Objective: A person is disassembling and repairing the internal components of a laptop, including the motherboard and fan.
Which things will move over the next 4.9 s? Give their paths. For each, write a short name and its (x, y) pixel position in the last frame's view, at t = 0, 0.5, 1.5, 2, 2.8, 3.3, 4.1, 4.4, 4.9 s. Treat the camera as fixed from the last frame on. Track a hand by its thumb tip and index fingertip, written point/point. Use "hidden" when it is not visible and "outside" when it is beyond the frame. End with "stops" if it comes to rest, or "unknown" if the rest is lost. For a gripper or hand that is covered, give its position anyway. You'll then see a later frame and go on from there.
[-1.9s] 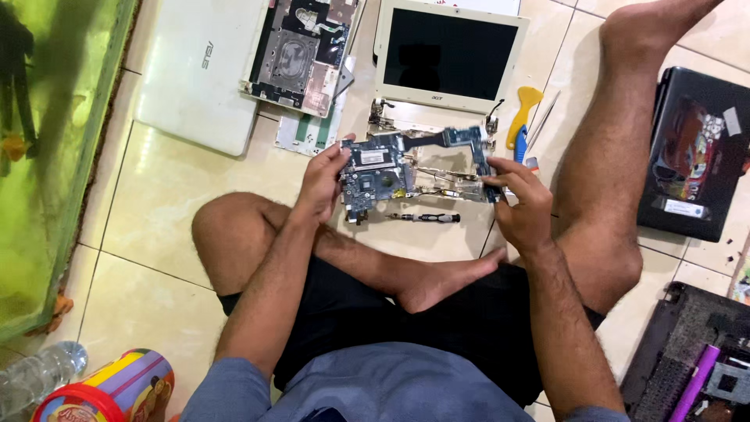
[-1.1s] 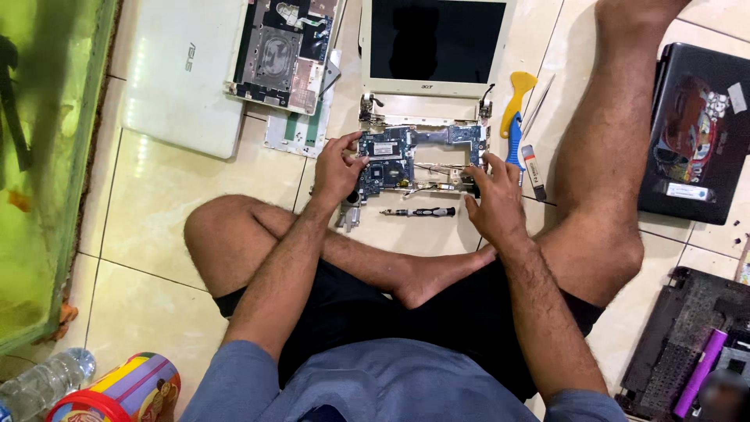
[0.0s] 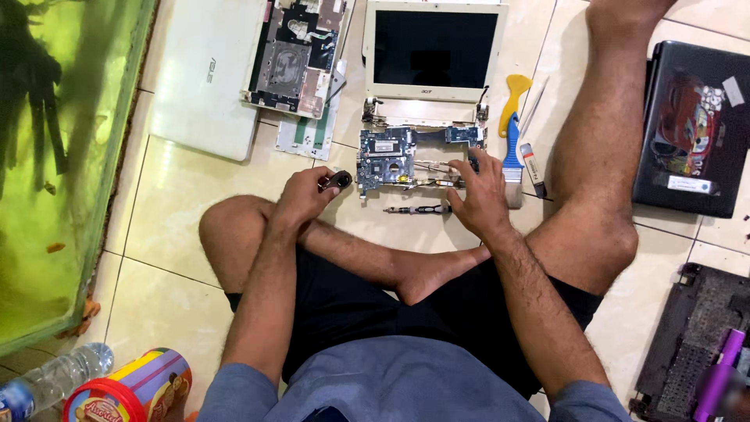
laptop cooling fan with heatsink: (337, 181) (334, 183) (378, 155) (382, 161) (383, 169) stops
left hand: (335, 190)/(335, 178) (333, 193)/(333, 176) (375, 156)/(375, 143) (385, 164)/(388, 152) (383, 184)/(387, 158) (386, 185)/(391, 161) stops
right hand: (451, 191)/(452, 164) (415, 199)/(413, 176) (403, 157)/(400, 148) (403, 155)/(401, 152) (413, 161)/(408, 153) (410, 160)/(406, 153) (403, 163)/(405, 157) (412, 163)/(409, 155) (412, 162)/(408, 154)

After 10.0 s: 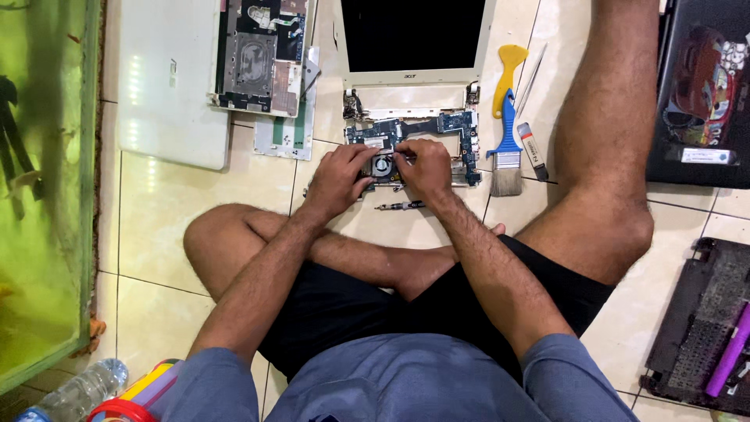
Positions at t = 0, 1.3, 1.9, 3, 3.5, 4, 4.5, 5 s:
black and silver precision screwdriver: (405, 205) (405, 205) (405, 205) (406, 211) (426, 148) (419, 146) (438, 158) (441, 171)
left hand: (370, 181)/(378, 150) (351, 175)/(350, 169) (366, 177)/(367, 164) (365, 172)/(369, 163) (293, 160)/(294, 156) (300, 159)/(297, 157) (288, 153)/(297, 156) (381, 178)/(381, 173)
right hand: (397, 154)/(395, 147) (390, 177)/(388, 157) (393, 179)/(389, 160) (413, 214)/(409, 207) (431, 154)/(429, 143) (417, 153)/(419, 139) (428, 163)/(426, 135) (441, 172)/(462, 158)

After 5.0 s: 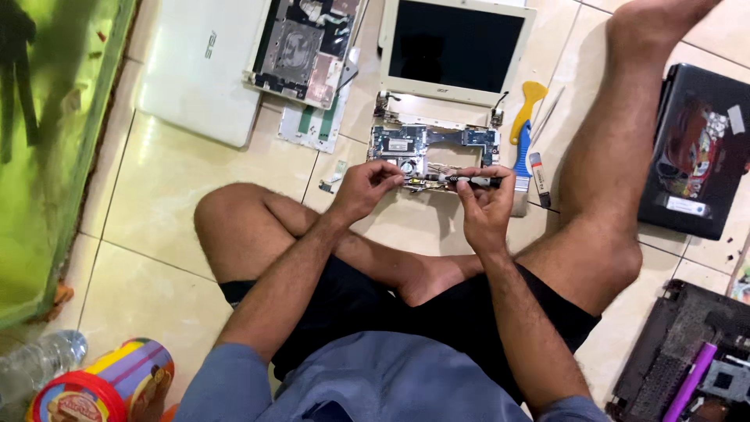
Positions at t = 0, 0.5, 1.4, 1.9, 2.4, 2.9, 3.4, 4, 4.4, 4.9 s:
black and silver precision screwdriver: (464, 179) (450, 169) (420, 177) (407, 177) (386, 176) hidden hidden hidden hidden hidden
left hand: (405, 178)/(404, 174) (397, 168)/(398, 165) (391, 174)/(396, 171) (390, 173)/(395, 171) (390, 177)/(396, 171) (333, 145)/(334, 140) (319, 145)/(320, 141) (323, 151)/(324, 150) (319, 144)/(318, 147) (304, 132)/(311, 135)
right hand: (463, 181)/(485, 170) (452, 168)/(472, 160) (410, 179)/(422, 170) (402, 180)/(406, 174) (393, 187)/(388, 182) (386, 192)/(377, 173) (384, 185)/(373, 149) (391, 183)/(370, 148) (393, 189)/(374, 149) (392, 186)/(381, 172)

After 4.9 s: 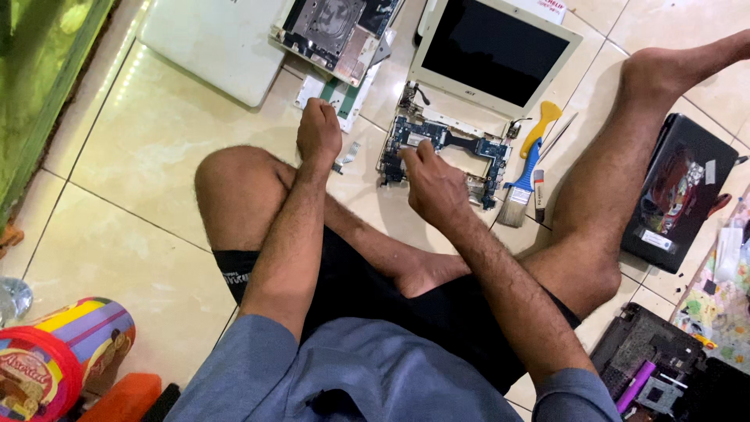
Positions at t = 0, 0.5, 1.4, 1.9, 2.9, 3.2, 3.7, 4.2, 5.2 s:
left hand: (325, 102)/(329, 107) (403, 159)/(407, 157) (409, 157)/(409, 156) (407, 155)/(409, 159) (388, 165)/(385, 152) (387, 164)/(385, 151) (387, 162)/(385, 147) (385, 163)/(380, 158) (396, 174)/(402, 153)
right hand: (412, 174)/(403, 158) (413, 180)/(404, 162) (452, 158)/(468, 149) (453, 157)/(469, 144) (455, 158)/(465, 159) (452, 158)/(463, 160) (442, 157)/(452, 158) stops

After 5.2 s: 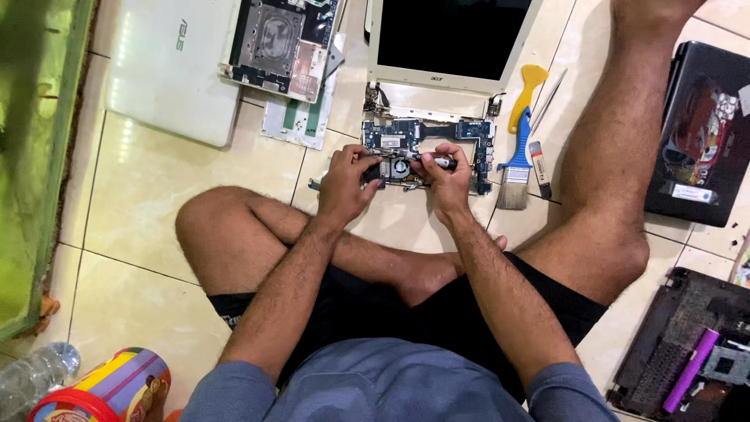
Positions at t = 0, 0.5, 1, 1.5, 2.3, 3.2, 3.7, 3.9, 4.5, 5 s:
black and silver precision screwdriver: (434, 161) (443, 159) (432, 157) (432, 163) (413, 177) (387, 180) (448, 150) (426, 161) (416, 170) (416, 170)
left hand: (378, 182)/(380, 159) (380, 182)/(386, 164) (383, 183)/(388, 163) (383, 173)/(383, 168) (377, 166)/(379, 166) (382, 172)/(384, 169) (380, 169)/(383, 164) (366, 168)/(363, 163) stops
right hand: (424, 155)/(438, 149) (427, 155)/(440, 148) (418, 155)/(427, 149) (418, 160)/(432, 152) (407, 170)/(412, 166) (389, 191)/(392, 176) (434, 140)/(435, 148) (413, 171)/(419, 149) (402, 181)/(403, 157) (403, 182)/(404, 158)

